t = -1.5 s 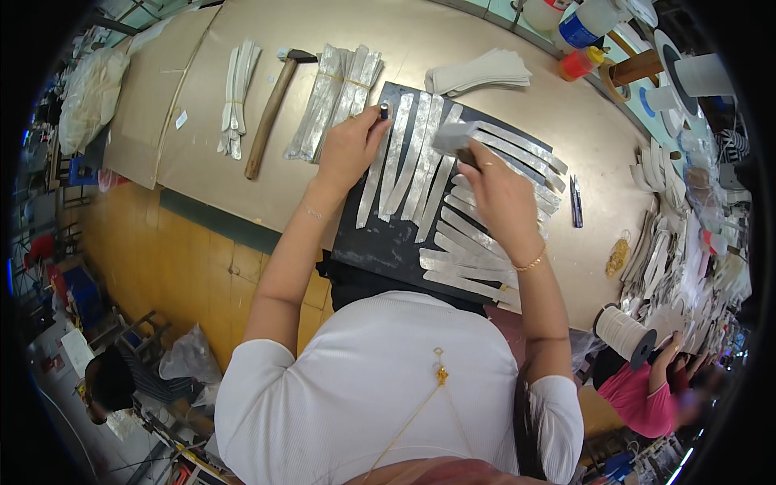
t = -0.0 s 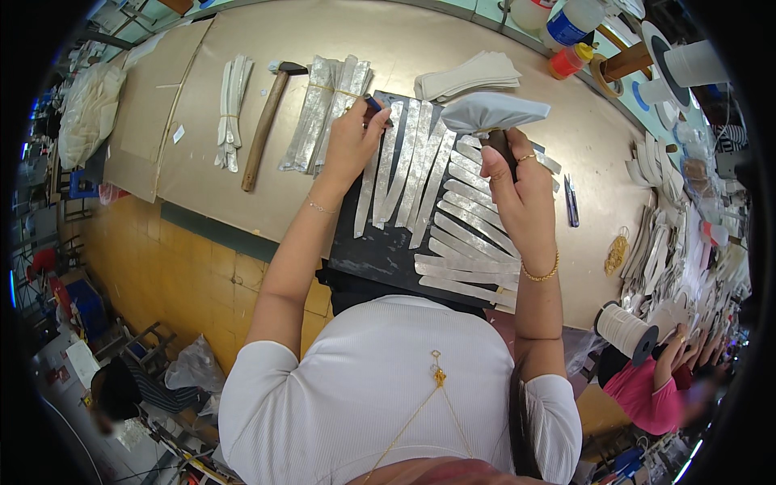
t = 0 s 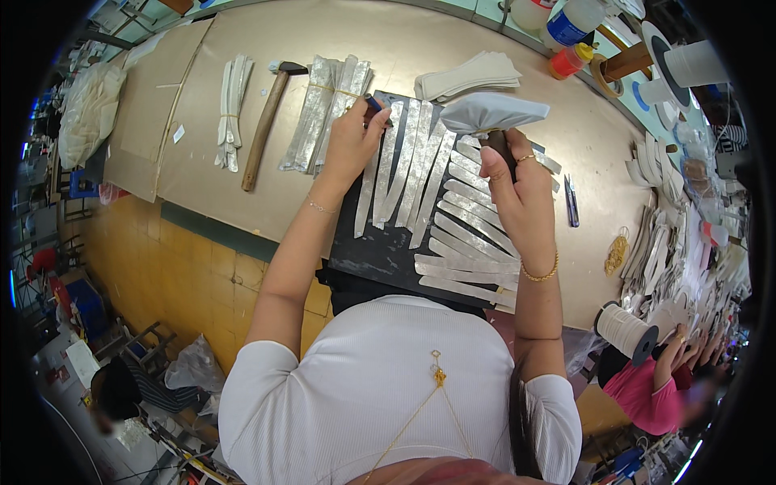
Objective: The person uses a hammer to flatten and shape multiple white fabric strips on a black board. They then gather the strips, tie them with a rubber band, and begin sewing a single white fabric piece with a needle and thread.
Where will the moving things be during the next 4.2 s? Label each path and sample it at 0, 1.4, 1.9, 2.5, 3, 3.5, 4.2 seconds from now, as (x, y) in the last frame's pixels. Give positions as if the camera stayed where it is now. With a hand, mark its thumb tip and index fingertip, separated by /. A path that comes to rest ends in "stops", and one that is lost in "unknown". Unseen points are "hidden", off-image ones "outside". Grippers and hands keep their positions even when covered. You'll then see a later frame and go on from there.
hammer with cloth-wrapped head: (495, 122) (492, 94) (502, 112) (491, 109) (455, 78) (484, 98) (496, 107)
small blue metal punch: (373, 104) (371, 100) (393, 101) (407, 106) (413, 109) (398, 94) (413, 107)
left hand: (387, 110)/(381, 110) (389, 107)/(371, 109) (405, 107)/(398, 110) (416, 114)/(402, 114) (419, 119)/(406, 116) (415, 103)/(400, 108) (423, 115)/(413, 115)
right hand: (483, 148)/(491, 131) (489, 123)/(501, 101) (497, 141)/(511, 120) (487, 138)/(502, 117) (454, 110)/(470, 79) (475, 127)/(492, 102) (484, 136)/(503, 112)

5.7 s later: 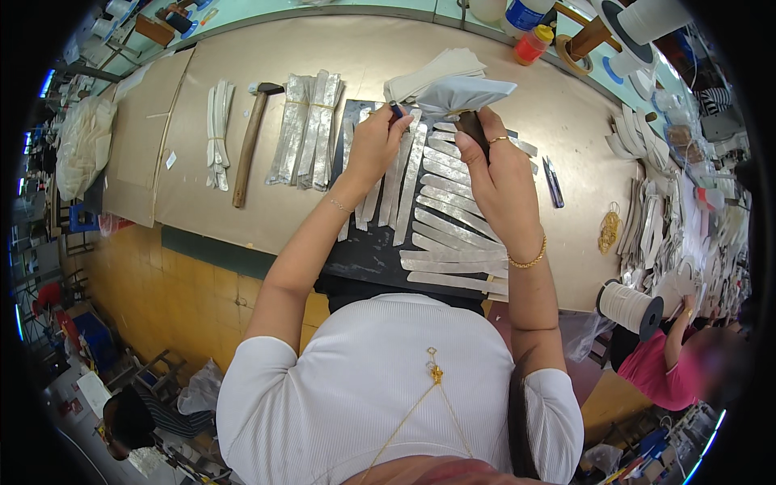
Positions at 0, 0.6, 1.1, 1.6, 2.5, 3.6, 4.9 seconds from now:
hammer with cloth-wrapped head: (466, 104) (475, 94) (481, 97) (474, 111) (512, 124) (529, 150) (540, 143)
small blue metal punch: (396, 110) (406, 117) (400, 115) (403, 126) (412, 133) (449, 106) (449, 118)
left hand: (408, 118)/(401, 119) (414, 125)/(403, 122) (413, 121)/(396, 118) (418, 134)/(408, 141) (418, 141)/(407, 139) (464, 119)/(452, 117) (462, 132)/(447, 130)
right hand: (456, 134)/(473, 109) (454, 124)/(467, 94) (472, 125)/(485, 98) (467, 139)/(480, 111) (505, 152)/(515, 125) (521, 170)/(532, 152) (527, 160)/(539, 143)

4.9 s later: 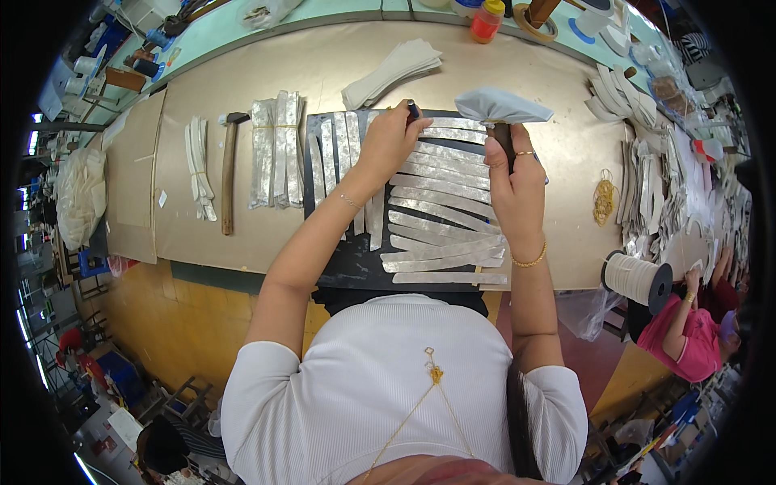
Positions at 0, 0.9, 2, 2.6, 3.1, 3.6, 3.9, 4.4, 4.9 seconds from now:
hammer with cloth-wrapped head: (501, 118) (489, 102) (484, 120) (499, 124) (494, 135) (490, 136) (480, 158) (486, 136) (486, 137)
small blue metal punch: (412, 109) (419, 107) (416, 127) (417, 111) (396, 133) (408, 136) (421, 143) (401, 136) (404, 147)
left hand: (427, 120)/(413, 121) (429, 116)/(411, 113) (426, 136)/(414, 130) (421, 129)/(411, 127) (413, 142)/(406, 140) (418, 147)/(413, 141) (423, 151)/(416, 143) (418, 144)/(407, 144) (417, 156)/(409, 154)
right hand: (488, 138)/(502, 117) (479, 129)/(491, 100) (472, 146)/(484, 122) (484, 150)/(497, 125) (484, 159)/(494, 135) (479, 160)/(489, 138) (457, 173)/(466, 144) (475, 158)/(486, 139) (474, 161)/(486, 141)

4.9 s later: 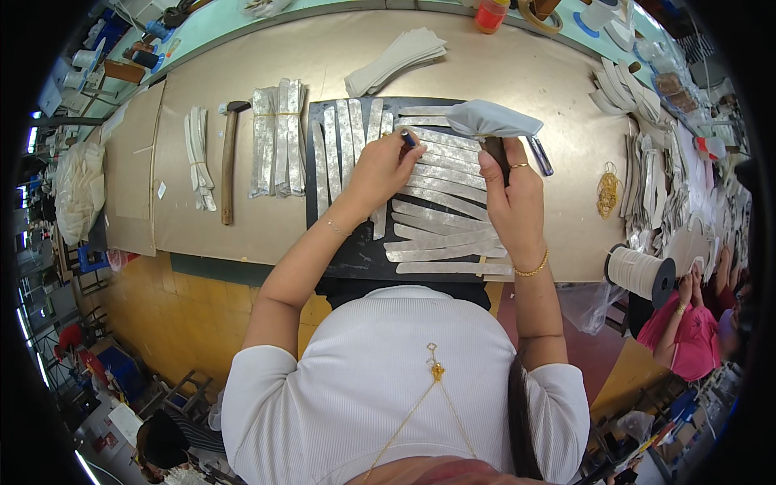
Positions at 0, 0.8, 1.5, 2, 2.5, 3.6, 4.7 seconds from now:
hammer with cloth-wrapped head: (492, 130) (497, 147) (496, 151) (450, 170) (504, 166) (452, 180) (495, 174)
small blue metal punch: (407, 139) (408, 129) (413, 150) (411, 151) (408, 152) hidden (408, 174)
left hand: (421, 149)/(412, 147) (422, 146)/(407, 143) (426, 162)/(416, 157) (431, 173)/(421, 164) (425, 165)/(411, 164) (433, 184)/(420, 181) (426, 185)/(416, 180)
right hand: (480, 154)/(492, 134) (486, 170)/(492, 153) (485, 173)/(493, 162) (465, 194)/(465, 156) (495, 188)/(504, 167) (462, 208)/(465, 174) (482, 199)/(489, 185)

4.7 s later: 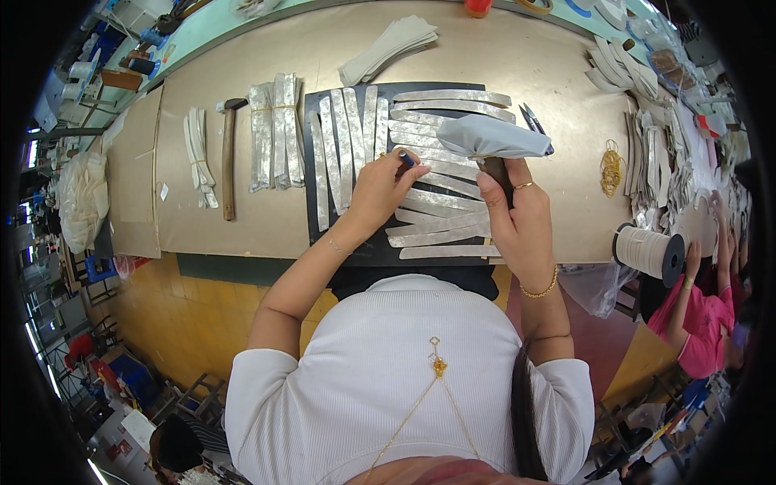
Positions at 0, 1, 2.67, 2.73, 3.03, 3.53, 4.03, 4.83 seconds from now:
hammer with cloth-wrapped head: (491, 149) (499, 173) (505, 212) (504, 213) (497, 211) (490, 208) (486, 221) (569, 223)
small blue metal punch: (406, 159) (400, 169) (403, 199) (404, 203) (405, 193) (416, 199) (417, 179) (419, 145)
left hand: (425, 169)/(415, 165) (425, 181)/(410, 182) (423, 204)/(409, 200) (425, 208)/(413, 201) (422, 203)/(415, 198) (427, 205)/(420, 198) (423, 208)/(423, 201) (423, 173)/(422, 160)
right hand: (480, 174)/(487, 161) (486, 196)/(493, 185) (485, 229)/(492, 217) (485, 230)/(491, 218) (480, 231)/(485, 220) (474, 233)/(480, 221) (480, 244)/(484, 218) (549, 238)/(557, 205)

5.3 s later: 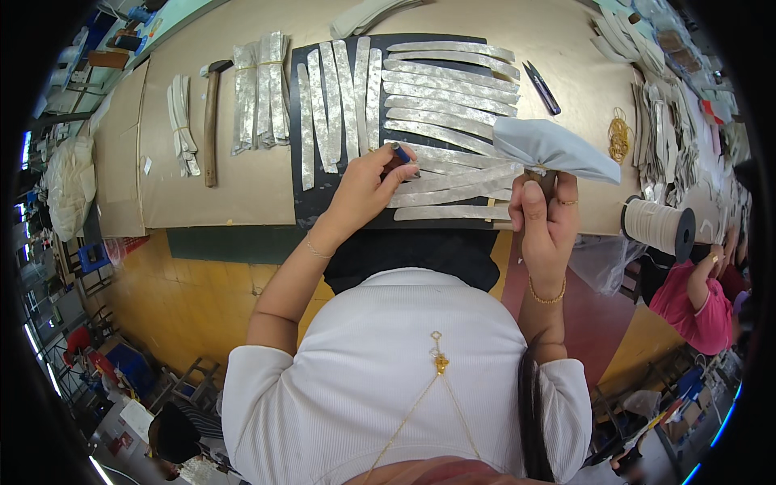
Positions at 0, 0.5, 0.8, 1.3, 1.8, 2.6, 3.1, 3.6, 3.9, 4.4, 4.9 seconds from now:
hammer with cloth-wrapped head: (546, 162) (521, 166) (455, 199) (507, 190) (503, 186) (441, 202) (509, 191) (504, 193) (509, 258) (517, 210) (508, 206)
small blue metal punch: (401, 154) (420, 171) (410, 167) (393, 160) (385, 178) (388, 181) (390, 183) (400, 188) (422, 203) (395, 188) (411, 195)
left hand: (413, 168)/(409, 158) (421, 181)/(419, 168) (419, 192)/(426, 172) (415, 168)/(402, 158) (405, 184)/(399, 177) (412, 196)/(412, 184) (411, 192)/(401, 187) (417, 198)/(407, 190) (421, 207)/(419, 197) (418, 197)/(407, 193) (427, 206)/(418, 200)
right hand: (526, 182)/(526, 155) (501, 192)/(509, 164) (476, 224)/(466, 181) (492, 211)/(497, 189) (487, 210)/(492, 191) (458, 228)/(452, 187) (488, 211)/(495, 193) (484, 215)/(489, 197) (476, 242)/(474, 206) (494, 229)/(500, 206) (487, 226)/(493, 207)

